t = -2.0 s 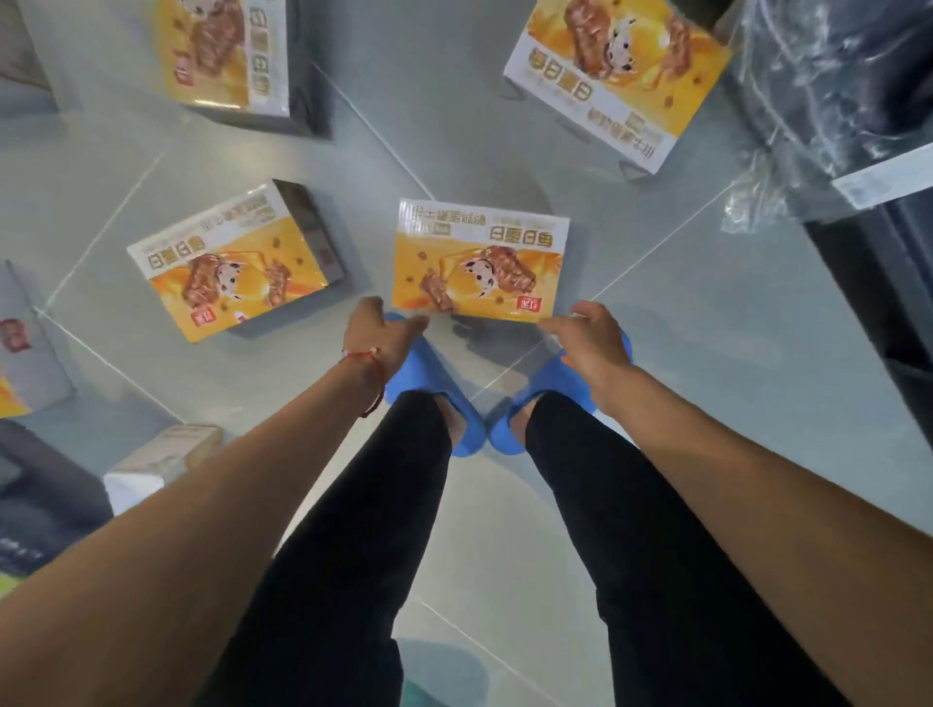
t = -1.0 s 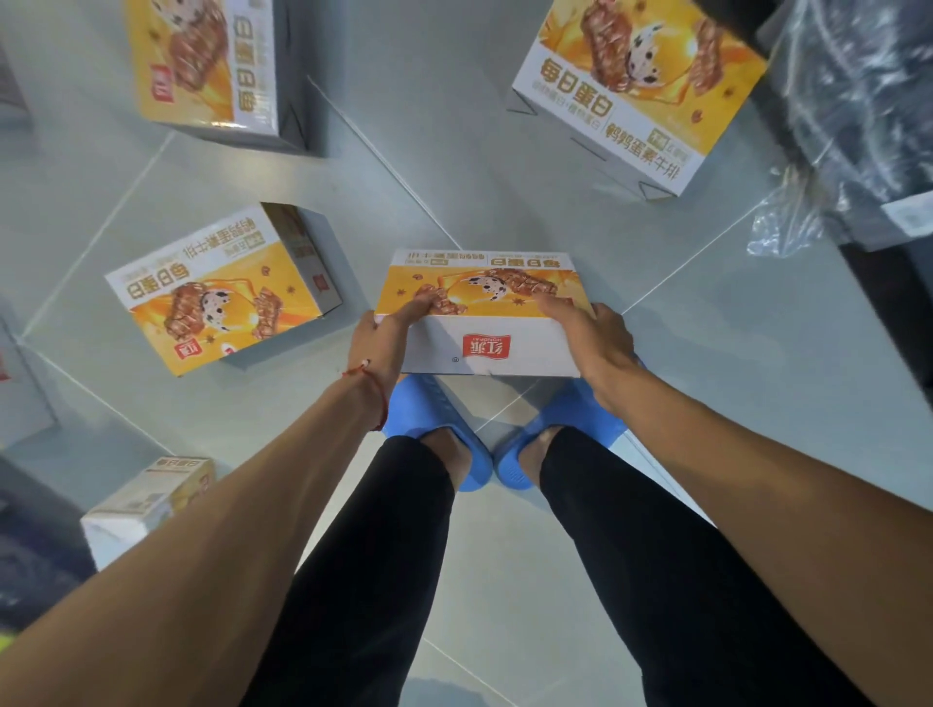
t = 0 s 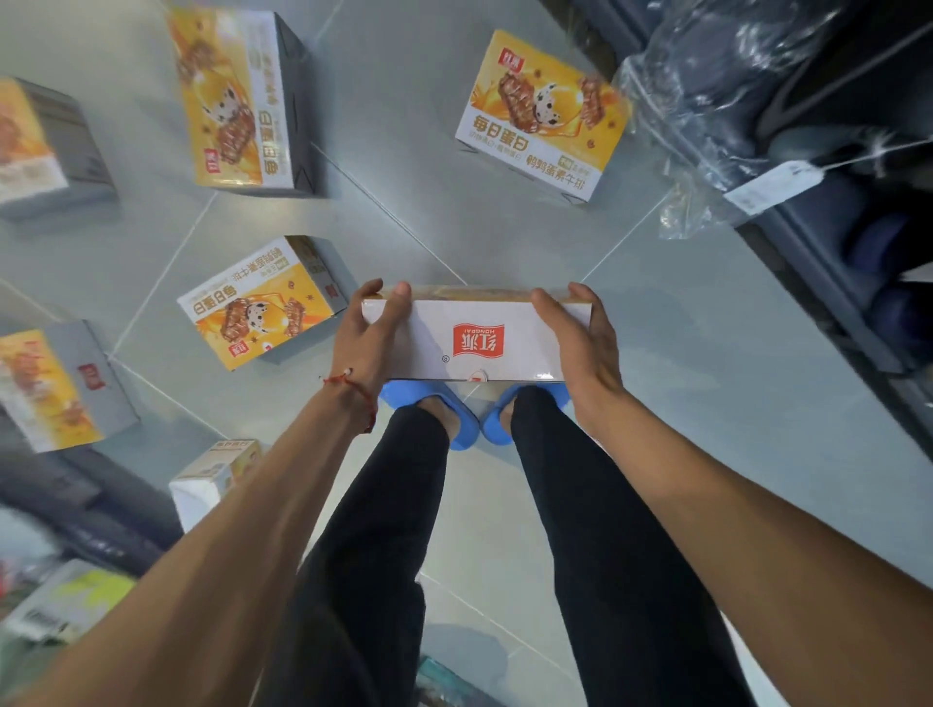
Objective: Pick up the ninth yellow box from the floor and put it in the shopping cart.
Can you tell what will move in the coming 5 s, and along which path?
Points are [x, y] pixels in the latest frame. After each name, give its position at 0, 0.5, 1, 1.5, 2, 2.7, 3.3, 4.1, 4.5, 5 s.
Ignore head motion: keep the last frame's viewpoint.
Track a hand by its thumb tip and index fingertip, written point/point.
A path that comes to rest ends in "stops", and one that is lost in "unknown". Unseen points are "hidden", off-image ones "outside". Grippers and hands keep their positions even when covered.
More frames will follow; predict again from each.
yellow and white snack box: [478, 335] [703, 621] hidden hidden hidden outside outside outside outside outside
left hand: [400, 285]/[386, 283] [487, 483]/[338, 295] unknown
right hand: [541, 291]/[568, 284] [887, 554]/outside unknown

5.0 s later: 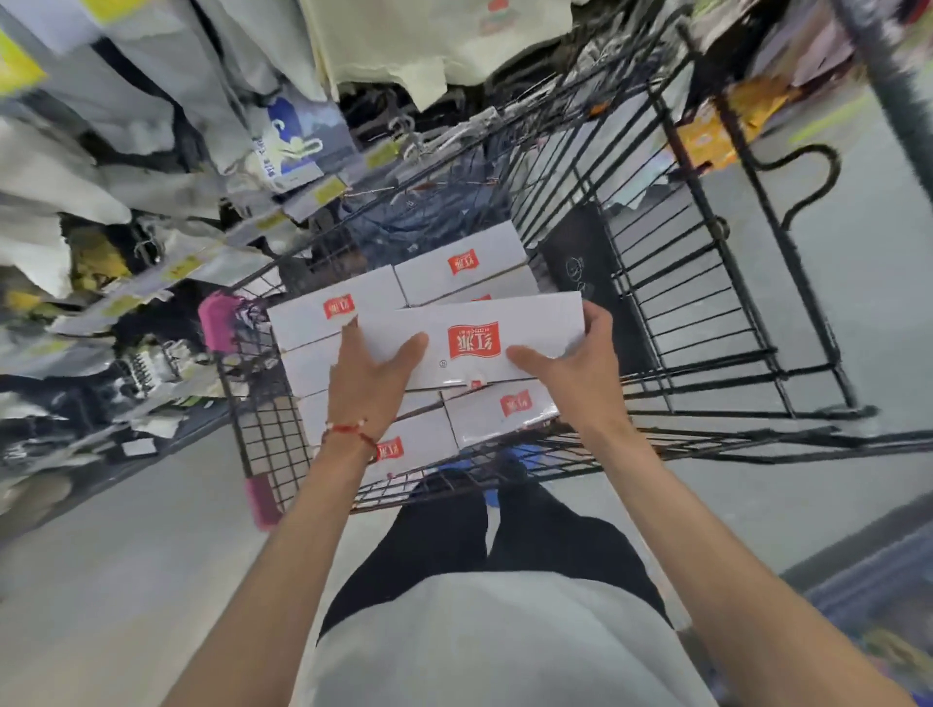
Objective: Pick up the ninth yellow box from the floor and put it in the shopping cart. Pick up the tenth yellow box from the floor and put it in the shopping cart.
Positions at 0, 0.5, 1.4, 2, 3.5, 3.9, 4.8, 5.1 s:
yellow and white snack box: [472, 341] [468, 247] [449, 209] [465, 235] hidden hidden hidden hidden
left hand: [424, 331]/[379, 318] [427, 269]/[376, 259] [413, 253]/[386, 235] [387, 364]/[380, 339] outside outside outside outside
right hand: [509, 351]/[569, 306] [503, 263]/[539, 219] [489, 234]/[514, 185] [497, 338]/[489, 312] outside outside outside outside

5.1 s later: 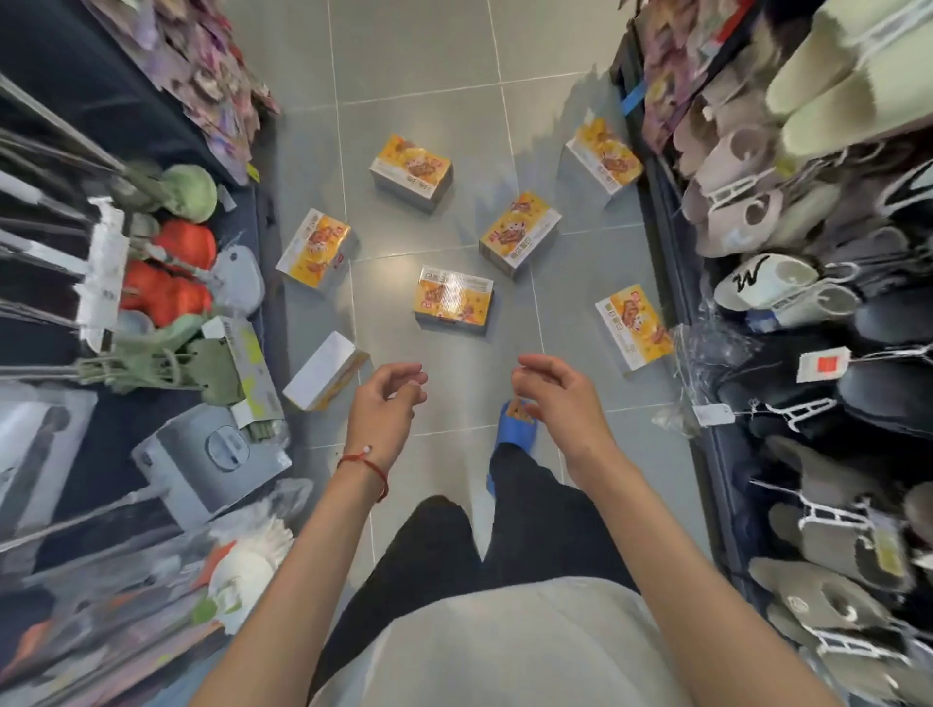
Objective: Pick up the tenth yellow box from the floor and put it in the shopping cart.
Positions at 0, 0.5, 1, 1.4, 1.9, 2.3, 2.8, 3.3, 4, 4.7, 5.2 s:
yellow and white snack box: [453, 299] [453, 299] [453, 299] [453, 299] [454, 298] [456, 304] [451, 311] [455, 314] [487, 282] [525, 226] [533, 268]
left hand: [410, 384]/[422, 369] [393, 255]/[398, 252] [386, 254]/[389, 251] [407, 292]/[411, 297] [431, 293]/[408, 294] [434, 300]/[425, 299] [425, 288]/[418, 296] [433, 272]/[424, 280] [447, 219]/[451, 236] [486, 122]/[477, 134] [532, 137]/[528, 153]
right hand: [515, 376]/[516, 360] [487, 238]/[483, 234] [461, 246]/[462, 245] [472, 284]/[471, 281] [471, 304]/[490, 305] [460, 314]/[473, 303] [470, 298]/[478, 303] [473, 285]/[488, 297] [522, 247]/[534, 257] [591, 178]/[600, 200] [597, 276]/[621, 301]

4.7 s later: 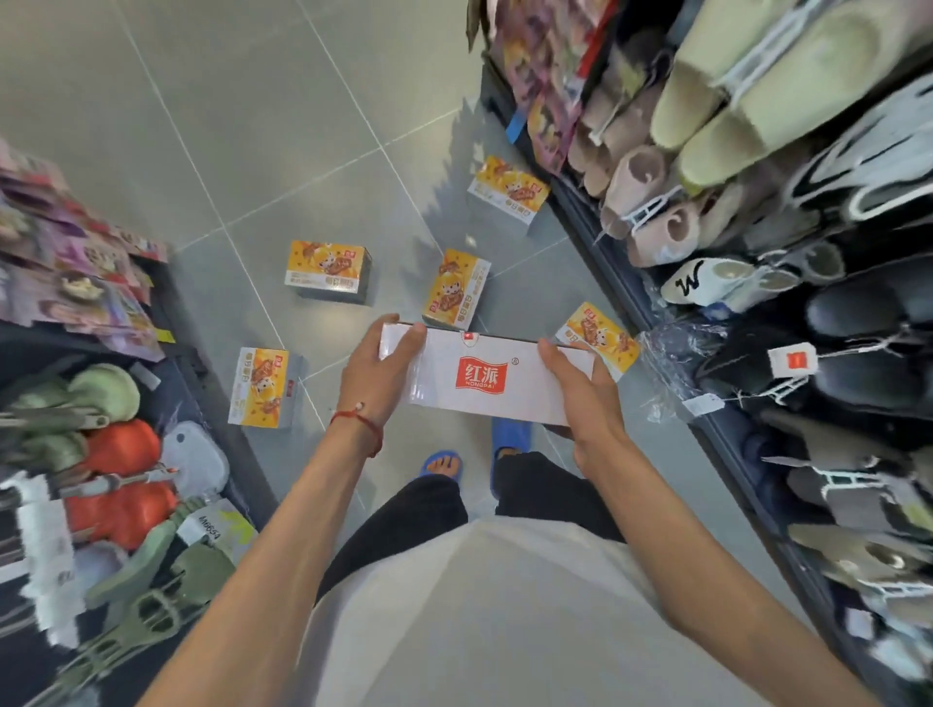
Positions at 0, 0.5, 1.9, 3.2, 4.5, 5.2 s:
yellow and white snack box: [485, 375] [514, 451] outside outside outside outside
left hand: [416, 322]/[407, 321] [478, 359]/[477, 365] outside outside outside outside
right hand: [543, 342]/[557, 344] [594, 469]/[621, 462] outside outside outside outside

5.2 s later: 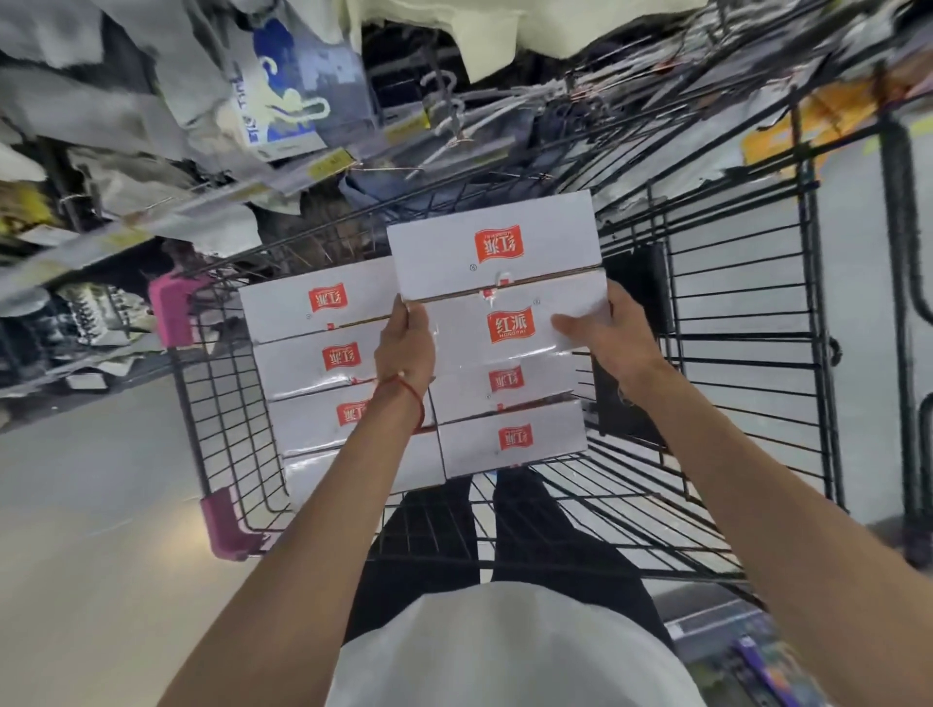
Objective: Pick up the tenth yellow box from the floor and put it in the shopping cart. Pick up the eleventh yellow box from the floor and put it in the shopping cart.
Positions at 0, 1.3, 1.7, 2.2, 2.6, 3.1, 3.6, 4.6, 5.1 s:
yellow and white snack box: [509, 322] [513, 346] [513, 346] hidden hidden hidden hidden hidden hidden
left hand: [409, 290]/[414, 290] [319, 635]/[325, 610] outside outside outside outside outside outside outside
right hand: [551, 322]/[578, 286] [477, 550]/[465, 513] outside/[236, 691] outside outside outside outside outside outside

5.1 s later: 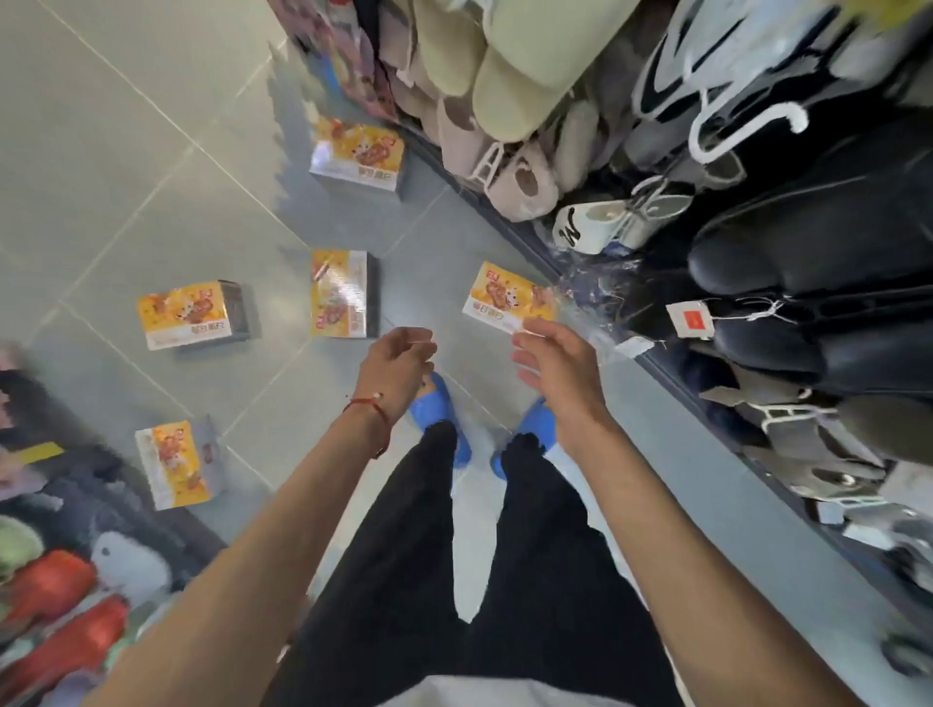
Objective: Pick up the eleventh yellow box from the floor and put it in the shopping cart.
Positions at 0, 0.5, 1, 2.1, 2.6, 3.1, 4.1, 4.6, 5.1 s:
yellow and white snack box: [510, 300] [510, 300] [511, 304] [489, 346] [502, 360] [541, 342] [627, 498] outside outside
left hand: [423, 350]/[431, 341] [468, 360]/[472, 356] [475, 318]/[465, 315] [467, 324]/[448, 332] [438, 315]/[436, 337] [451, 346]/[460, 323] [635, 501]/[655, 436] outside outside
right hand: [521, 341]/[520, 324] [540, 355]/[539, 346] [536, 334]/[546, 333] [510, 331]/[530, 336] [559, 326]/[569, 340] [640, 360]/[636, 333] [757, 656]/[769, 618] outside outside

